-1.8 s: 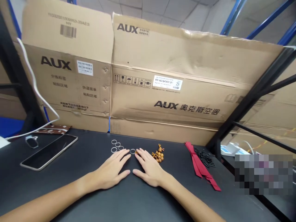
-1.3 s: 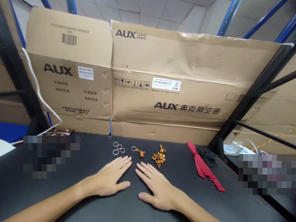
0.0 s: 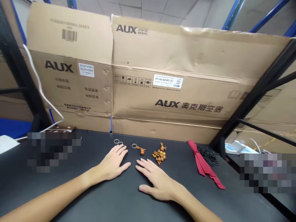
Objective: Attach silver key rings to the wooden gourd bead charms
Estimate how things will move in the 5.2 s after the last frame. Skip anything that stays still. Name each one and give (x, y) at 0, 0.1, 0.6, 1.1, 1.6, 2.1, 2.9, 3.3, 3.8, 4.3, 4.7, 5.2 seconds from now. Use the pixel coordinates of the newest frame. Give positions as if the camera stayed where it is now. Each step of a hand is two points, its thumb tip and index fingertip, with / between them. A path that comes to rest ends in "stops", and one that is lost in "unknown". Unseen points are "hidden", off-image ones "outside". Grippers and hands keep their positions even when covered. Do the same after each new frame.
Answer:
wooden gourd bead charm: (158, 157) (158, 157) (159, 155) (154, 163) (151, 166) (146, 170) (144, 172) (143, 172) (143, 174) (144, 173) stops
silver key ring: hidden hidden hidden (127, 159) (128, 163) (131, 169) stops
left hand: (130, 163)/(129, 152) (129, 163)/(129, 154) (128, 166)/(133, 163) (127, 160)/(127, 164) (127, 159)/(126, 165) (132, 164)/(130, 168) (133, 167)/(132, 167) stops
right hand: (140, 191)/(135, 167) (140, 191)/(135, 167) (159, 158)/(154, 158) (158, 164)/(153, 162) (151, 169)/(150, 168) (143, 170)/(141, 170) (144, 174)/(139, 172) (143, 173)/(137, 170) (141, 177)/(137, 174) (141, 176)/(138, 174) (142, 176)/(138, 173) (145, 174)/(141, 172)

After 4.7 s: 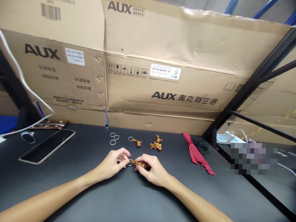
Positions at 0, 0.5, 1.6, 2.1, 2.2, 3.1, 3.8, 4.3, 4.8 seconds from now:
left hand: (130, 161)/(130, 159) (130, 161)/(129, 158) (129, 161)/(130, 160) (130, 160)/(130, 160) (130, 160)/(130, 159) (132, 163)/(132, 161) (132, 161)/(132, 161) (130, 163)/(133, 161) (125, 164)/(130, 167)
right hand: (139, 167)/(135, 164) (142, 165)/(138, 164) (143, 160)/(142, 162) (141, 163)/(142, 166) (140, 162)/(140, 166) (136, 161)/(137, 165) (139, 161)/(139, 164) stops

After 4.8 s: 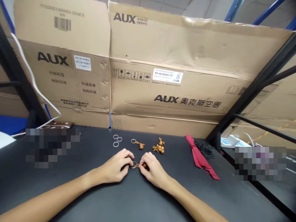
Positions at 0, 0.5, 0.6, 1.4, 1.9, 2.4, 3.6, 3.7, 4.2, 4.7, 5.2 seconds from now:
wooden gourd bead charm: (144, 165) (144, 165) (144, 166) (144, 164) (144, 166) (142, 165) (142, 146) stops
silver key ring: (134, 165) (134, 164) (133, 166) (134, 166) (133, 166) (132, 161) (136, 146) stops
left hand: (128, 166)/(133, 169) (132, 167)/(133, 169) (133, 169)/(133, 168) (132, 167)/(132, 171) (131, 167)/(131, 171) (130, 163)/(130, 165) (129, 173)/(134, 156) (130, 173)/(134, 156) (130, 173)/(134, 156) (130, 171)/(133, 156) (128, 161)/(122, 149)
right hand: (141, 165)/(142, 168) (141, 164)/(142, 167) (141, 166)/(141, 168) (141, 164)/(142, 166) (140, 165)/(141, 168) (141, 170)/(140, 170) (139, 178)/(136, 158) (140, 176)/(136, 157) (141, 173)/(138, 155) (140, 178)/(136, 158) (155, 152)/(156, 148)

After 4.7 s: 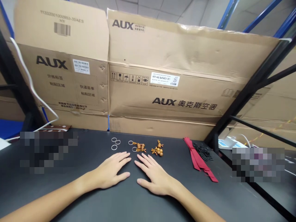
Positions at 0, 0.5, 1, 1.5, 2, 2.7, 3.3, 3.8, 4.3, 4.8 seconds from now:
wooden gourd bead charm: (158, 152) (157, 152) (146, 165) (148, 164) (142, 168) (140, 172) (139, 171) stops
silver key ring: (114, 147) (114, 147) (120, 154) (127, 163) (128, 165) (133, 167) stops
left hand: (128, 174)/(131, 159) (126, 165)/(121, 152) (127, 170)/(132, 167) (126, 164)/(125, 170) (126, 163)/(125, 169) (131, 163)/(130, 170) (131, 165)/(130, 171) (131, 166)/(129, 173) (132, 167)/(131, 174) (132, 164)/(129, 172)
right hand: (139, 182)/(135, 161) (154, 155)/(154, 151) (146, 167)/(142, 164) (149, 163)/(148, 167) (140, 165)/(141, 171) (139, 172)/(137, 172) (140, 172)/(137, 172) (138, 172)/(135, 170) stops

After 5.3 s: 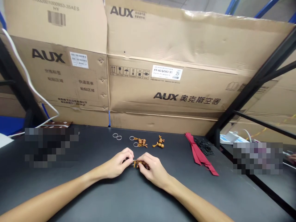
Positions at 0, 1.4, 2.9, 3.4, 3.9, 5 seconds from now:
left hand: (134, 157)/(129, 165) (135, 162)/(132, 169) (131, 162)/(132, 165) stops

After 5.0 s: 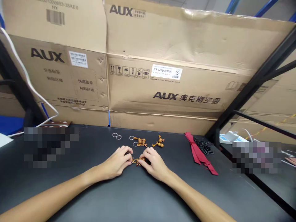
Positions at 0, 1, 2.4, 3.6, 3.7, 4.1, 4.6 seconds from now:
wooden gourd bead charm: (141, 160) (139, 158) (144, 147) (144, 147) (144, 147) (144, 140) (144, 140)
silver key ring: (132, 160) (131, 157) (136, 147) (136, 147) (136, 147) (137, 144) (138, 141)
left hand: (130, 161)/(131, 165) (130, 158)/(131, 160) (128, 167)/(131, 148) (133, 183)/(139, 156) (135, 178)/(140, 153) unknown
right hand: (139, 160)/(140, 161) (140, 161)/(140, 158) (137, 194)/(131, 164) (145, 186)/(138, 162) (145, 181)/(139, 159) (143, 167)/(138, 150) (149, 159)/(147, 149)

